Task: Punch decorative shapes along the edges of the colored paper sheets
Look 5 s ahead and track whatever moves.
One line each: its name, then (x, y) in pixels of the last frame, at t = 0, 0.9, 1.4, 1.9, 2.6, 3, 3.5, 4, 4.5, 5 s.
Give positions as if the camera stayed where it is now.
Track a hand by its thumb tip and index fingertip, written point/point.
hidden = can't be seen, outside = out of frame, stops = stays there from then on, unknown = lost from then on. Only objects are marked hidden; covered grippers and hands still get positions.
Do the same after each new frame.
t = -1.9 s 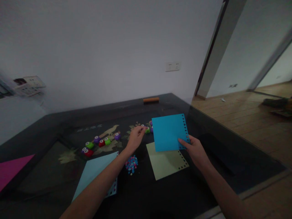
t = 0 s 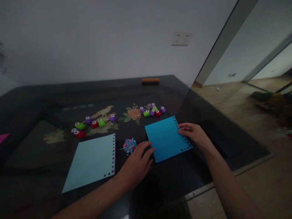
left hand: (149, 159)/(156, 151) (150, 161)/(157, 150) (150, 161)/(157, 149) (150, 162)/(156, 150) (148, 158)/(157, 146) (83, 142)/(89, 137) (81, 146)/(87, 138) (93, 155)/(92, 138) stops
right hand: (178, 132)/(177, 127) (176, 133)/(176, 128) (177, 133)/(176, 128) (179, 129)/(179, 124) (180, 129)/(179, 127) (176, 123)/(175, 122) (117, 131)/(116, 131) (108, 147)/(110, 131) (108, 147)/(108, 137) (111, 137)/(105, 138)

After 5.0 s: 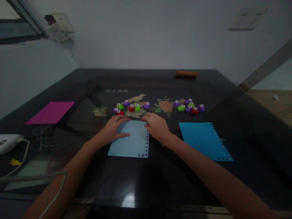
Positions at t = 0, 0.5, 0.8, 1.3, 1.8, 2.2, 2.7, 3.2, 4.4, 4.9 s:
pale blue paper sheet: (130, 138) (130, 138) (130, 139) (133, 133) (143, 134) (143, 137) (149, 148) (141, 144) (142, 146) (138, 124)
red craft punch: (132, 108) (132, 108) (132, 108) (132, 108) (132, 108) (132, 108) (132, 108) (132, 108) (151, 103) (179, 127)
left hand: (130, 135)/(130, 121) (130, 134)/(129, 121) (129, 133)/(129, 120) (128, 122)/(126, 117) (136, 144)/(141, 142) (138, 151)/(143, 149) (140, 163)/(146, 160) (133, 159)/(141, 158) (135, 158)/(138, 158) (132, 135)/(133, 131)
right hand: (147, 123)/(141, 122) (146, 127)/(143, 123) (145, 128)/(144, 126) (148, 122)/(151, 122) (156, 119)/(156, 118) (157, 122)/(158, 120) (149, 106)/(151, 113) (132, 106)/(131, 103) (150, 108)/(148, 104) (175, 135)/(175, 123)

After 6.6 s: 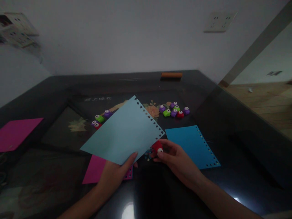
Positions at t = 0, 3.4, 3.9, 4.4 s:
pale blue paper sheet: (125, 133) hidden (128, 138) hidden

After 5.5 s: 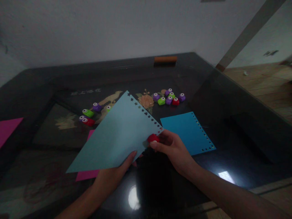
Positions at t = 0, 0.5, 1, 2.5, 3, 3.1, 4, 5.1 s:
pale blue paper sheet: (120, 133) (121, 133) (119, 130) (100, 122) (96, 119) (97, 119) (98, 118) (112, 123)
red craft punch: (153, 140) (153, 139) (153, 140) (151, 136) (155, 134) (155, 133) (160, 129) (155, 131)
left hand: (132, 155)/(134, 160) (129, 160)/(131, 160) (133, 153)/(131, 160) (123, 143)/(124, 147) (120, 141)/(121, 141) (120, 141)/(120, 139) (121, 142)/(122, 143) (126, 144)/(126, 154)
right hand: (149, 144)/(149, 135) (149, 143)/(149, 133) (148, 144)/(150, 140) (154, 134)/(146, 133) (159, 125)/(146, 134) (159, 125)/(147, 134) (164, 122)/(154, 128) (157, 130)/(152, 124)

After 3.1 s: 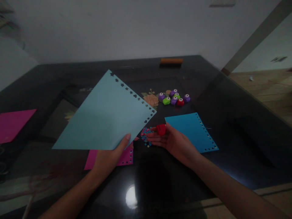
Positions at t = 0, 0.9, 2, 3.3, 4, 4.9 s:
pale blue paper sheet: (108, 113) (108, 112) (121, 117) (135, 121) (137, 122) (144, 123)
red craft punch: (161, 130) (166, 125) (161, 126) (168, 87) (166, 90) (168, 93)
left hand: (128, 135)/(127, 133) (129, 135)/(129, 137) (133, 138)/(132, 147) (136, 141)/(136, 143) (136, 140)/(136, 141) (139, 142)/(137, 147)
right hand: (165, 122)/(153, 130) (171, 119)/(161, 125) (164, 126)/(158, 121) (164, 89)/(166, 85) (163, 91)/(163, 88) (187, 123)/(180, 118)

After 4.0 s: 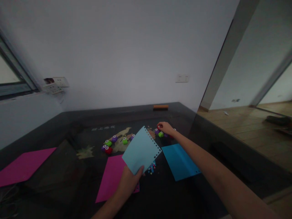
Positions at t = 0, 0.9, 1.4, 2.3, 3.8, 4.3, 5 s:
pale blue paper sheet: (142, 150) (147, 150) (161, 163) (169, 159) (183, 157) (183, 157) (182, 160)
left hand: (142, 165)/(142, 168) (145, 165)/(143, 172) (156, 171)/(153, 176) (158, 164)/(155, 178) (173, 185)/(174, 168) (174, 185)/(175, 170) (173, 184)/(175, 171)
right hand: (157, 127)/(157, 125) (174, 146)/(170, 144) (173, 157)/(170, 153) (180, 154)/(180, 154) (191, 153)/(189, 148) (191, 153)/(189, 148) (192, 149)/(191, 144)

